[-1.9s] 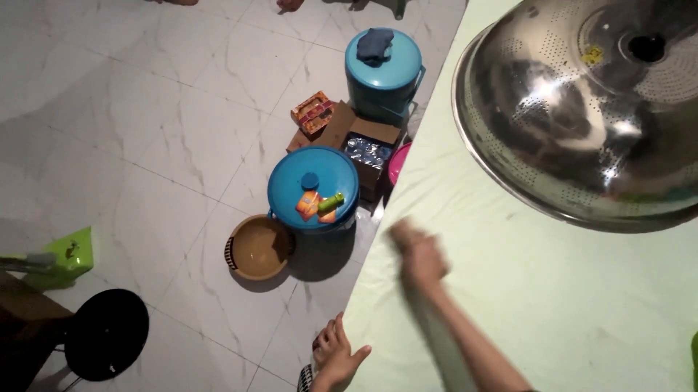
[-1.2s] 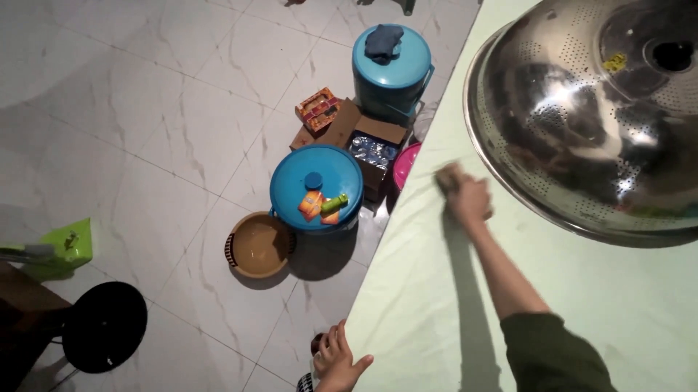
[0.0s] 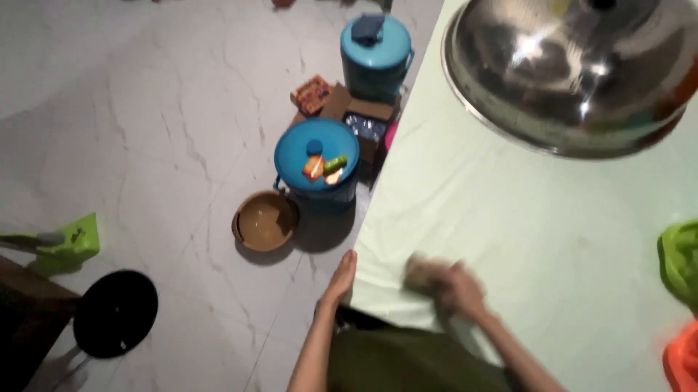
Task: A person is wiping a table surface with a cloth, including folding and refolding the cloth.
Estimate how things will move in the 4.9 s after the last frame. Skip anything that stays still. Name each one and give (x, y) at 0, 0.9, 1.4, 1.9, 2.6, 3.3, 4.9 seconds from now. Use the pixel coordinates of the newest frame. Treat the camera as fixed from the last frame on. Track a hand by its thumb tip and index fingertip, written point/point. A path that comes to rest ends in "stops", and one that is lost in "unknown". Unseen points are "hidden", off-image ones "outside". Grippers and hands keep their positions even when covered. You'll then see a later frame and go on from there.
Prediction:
tan cloth: (421, 274) (342, 320) (346, 311) (321, 271) (392, 206) stops
left hand: (353, 249)/(350, 249) (340, 275)/(349, 275) (349, 275)/(349, 281) (327, 270)/(335, 272) (244, 216)/(261, 226) (255, 163)/(269, 171) unknown
right hand: (444, 284)/(426, 267) (362, 318)/(341, 295) (364, 313)/(348, 285) (349, 293)/(351, 262) (351, 239)/(377, 235) (338, 158)/(347, 144) (366, 42)/(366, 43)

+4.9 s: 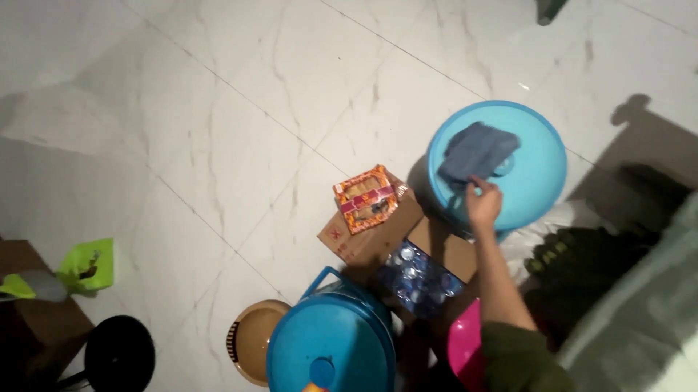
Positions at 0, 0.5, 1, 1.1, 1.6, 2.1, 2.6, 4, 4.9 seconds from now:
dark blue cloth: (477, 155) (351, 391) outside outside outside outside outside outside outside
right hand: (470, 185)/(471, 181) outside outside outside outside outside outside outside outside

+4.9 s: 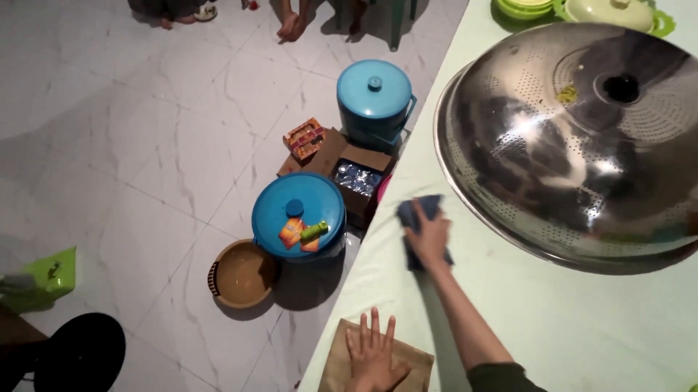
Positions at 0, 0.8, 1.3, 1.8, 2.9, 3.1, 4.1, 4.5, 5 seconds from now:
tan cloth: (380, 362) (380, 362) outside outside outside outside outside outside outside
dark blue cloth: (422, 225) (548, 333) outside outside outside outside (319, 368) (415, 315) (471, 371)
left hand: (412, 365)/(392, 317) (349, 353)/(332, 328) outside outside outside outside outside outside outside
right hand: (405, 231)/(413, 200) (530, 329)/(549, 298) outside/(535, 381) outside outside outside (313, 384)/(298, 353) (408, 330)/(403, 296) (459, 372)/(466, 336)

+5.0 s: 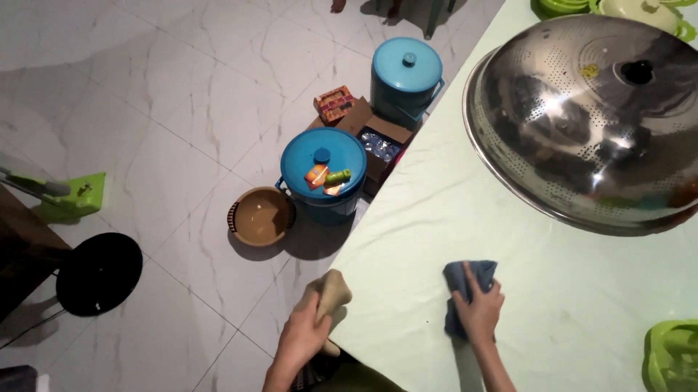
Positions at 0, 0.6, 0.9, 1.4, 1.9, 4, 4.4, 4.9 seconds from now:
tan cloth: (333, 298) (363, 313) (377, 308) (375, 315) stops
dark blue cloth: (467, 292) (453, 302) (453, 305) (452, 304) (473, 226) (381, 192) (478, 266) (521, 390)
left hand: (326, 316)/(322, 296) (343, 304)/(334, 295) (383, 334)/(374, 314) (352, 280)/(328, 257) (349, 283)/(326, 264) (346, 277)/(325, 262) (349, 281)/(327, 263) (349, 286)/(328, 262)
right hand: (456, 293)/(467, 263) (442, 305)/(451, 276) (441, 306)/(451, 276) (440, 305)/(450, 275) (458, 222)/(476, 200) (370, 205)/(362, 180) (464, 274)/(473, 244) (504, 377)/(537, 362)

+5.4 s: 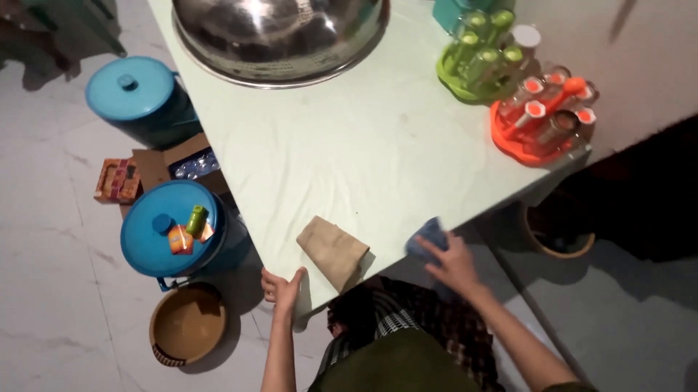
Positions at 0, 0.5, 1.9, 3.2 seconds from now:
dark blue cloth: (431, 247) (377, 262) (446, 131) (395, 201)
left hand: (302, 268)/(264, 269) (298, 267)/(259, 269) (297, 257)/(258, 276) (301, 254)/(260, 272)
right hand: (425, 265)/(415, 236) (373, 279)/(364, 256) (435, 136)/(435, 111) (400, 218)/(377, 200)

